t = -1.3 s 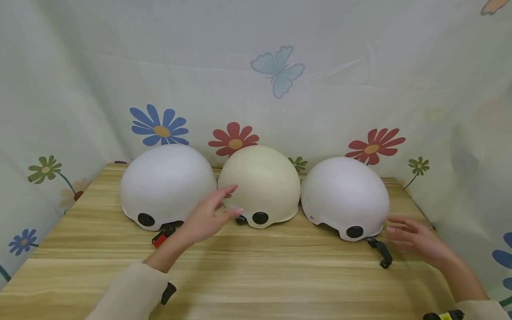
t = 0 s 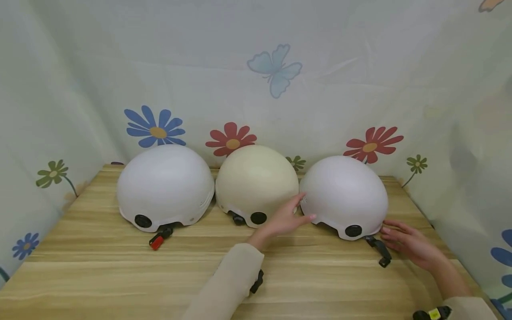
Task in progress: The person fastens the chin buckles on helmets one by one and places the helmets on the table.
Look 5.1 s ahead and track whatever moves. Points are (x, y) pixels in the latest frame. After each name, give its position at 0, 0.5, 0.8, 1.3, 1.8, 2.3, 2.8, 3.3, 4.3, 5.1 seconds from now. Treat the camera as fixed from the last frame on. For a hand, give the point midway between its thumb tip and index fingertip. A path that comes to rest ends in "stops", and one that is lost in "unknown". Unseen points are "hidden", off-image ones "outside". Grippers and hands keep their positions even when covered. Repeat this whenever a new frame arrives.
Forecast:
white helmet with black chin strap: (343, 196) (343, 196) (343, 196) (343, 195) (344, 195) (344, 191) (349, 185) (350, 185) (342, 187) (338, 191)
right hand: (375, 224) (377, 224) (377, 221) (376, 220) (375, 220) (381, 214) (384, 196) (386, 186) (366, 184) (349, 205)

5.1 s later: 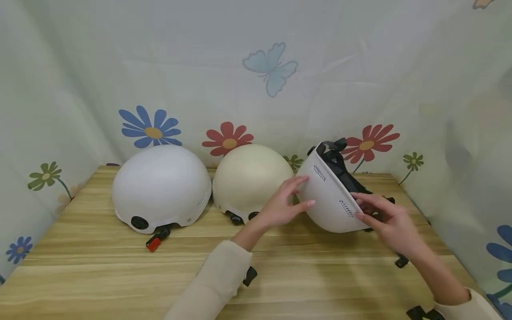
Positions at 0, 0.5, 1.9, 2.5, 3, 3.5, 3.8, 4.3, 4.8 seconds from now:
white helmet with black chin strap: (336, 189) (343, 192) (344, 196) (344, 197) (347, 198) (348, 206) stops
left hand: (305, 188) (296, 189) (293, 197) (295, 199) (298, 197) (294, 188) (296, 187) (298, 188) (294, 197)
right hand: (347, 204) (344, 229) (383, 205) stops

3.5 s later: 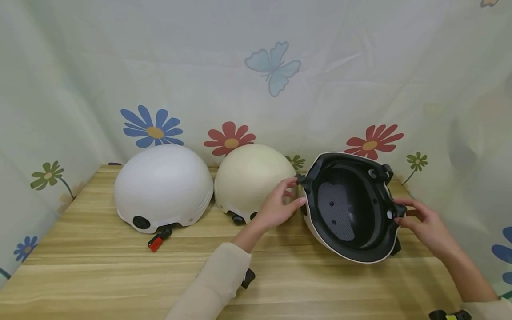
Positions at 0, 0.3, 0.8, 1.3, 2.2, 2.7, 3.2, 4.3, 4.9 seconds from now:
left hand: (295, 188) (297, 187) (299, 188) (295, 197) (299, 191) (303, 196) (299, 197) stops
right hand: (384, 208) (383, 205) (384, 205) (383, 205) (381, 207) (383, 205) (392, 197) (388, 207) (390, 222)

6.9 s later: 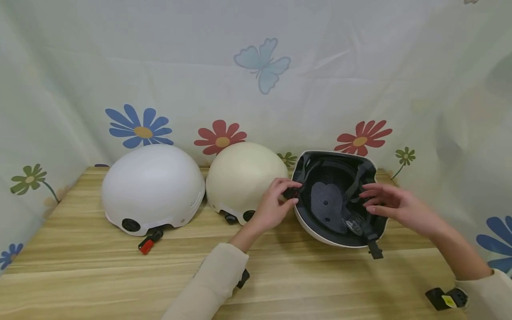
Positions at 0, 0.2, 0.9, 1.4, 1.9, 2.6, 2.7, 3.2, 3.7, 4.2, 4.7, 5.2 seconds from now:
white helmet with black chin strap: (339, 198) (339, 199) (341, 200) (341, 200) (342, 199) (341, 193) (340, 192) stops
left hand: (294, 192) (292, 192) (295, 198) (294, 201) (296, 203) (291, 195) (290, 194) (285, 192) (279, 182) (284, 177) (288, 179) (287, 181)
right hand: (357, 197) (351, 213) (340, 217) (323, 219) (320, 215) (334, 204) (335, 204) (338, 204) (341, 204) (338, 203) (333, 205) (333, 202)

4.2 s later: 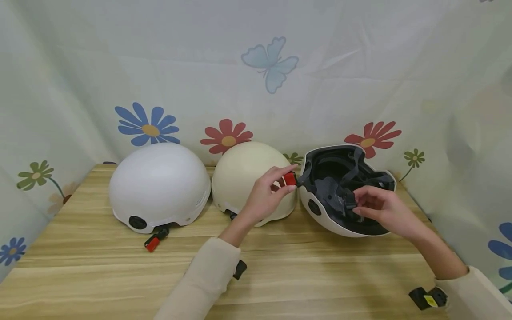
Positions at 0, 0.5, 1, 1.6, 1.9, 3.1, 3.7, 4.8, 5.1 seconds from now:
left hand: (291, 177) (294, 179) (293, 181) (296, 187) (304, 187) (307, 197) (310, 195) (309, 198) (307, 193)
right hand: (345, 204) (341, 206) (340, 203) (337, 199) (331, 194) (326, 199) stops

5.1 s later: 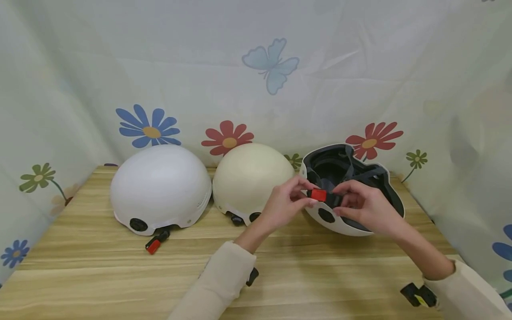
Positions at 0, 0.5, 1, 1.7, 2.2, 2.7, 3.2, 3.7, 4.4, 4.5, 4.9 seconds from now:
left hand: (309, 195) (310, 197) (310, 194) (314, 197) (311, 195) (309, 211) (311, 214) (313, 214) (309, 213) stops
right hand: (328, 204) (329, 199) (330, 197) (328, 202) (340, 196) (348, 214) (358, 226) (350, 222) (341, 224) (341, 222) (339, 211)

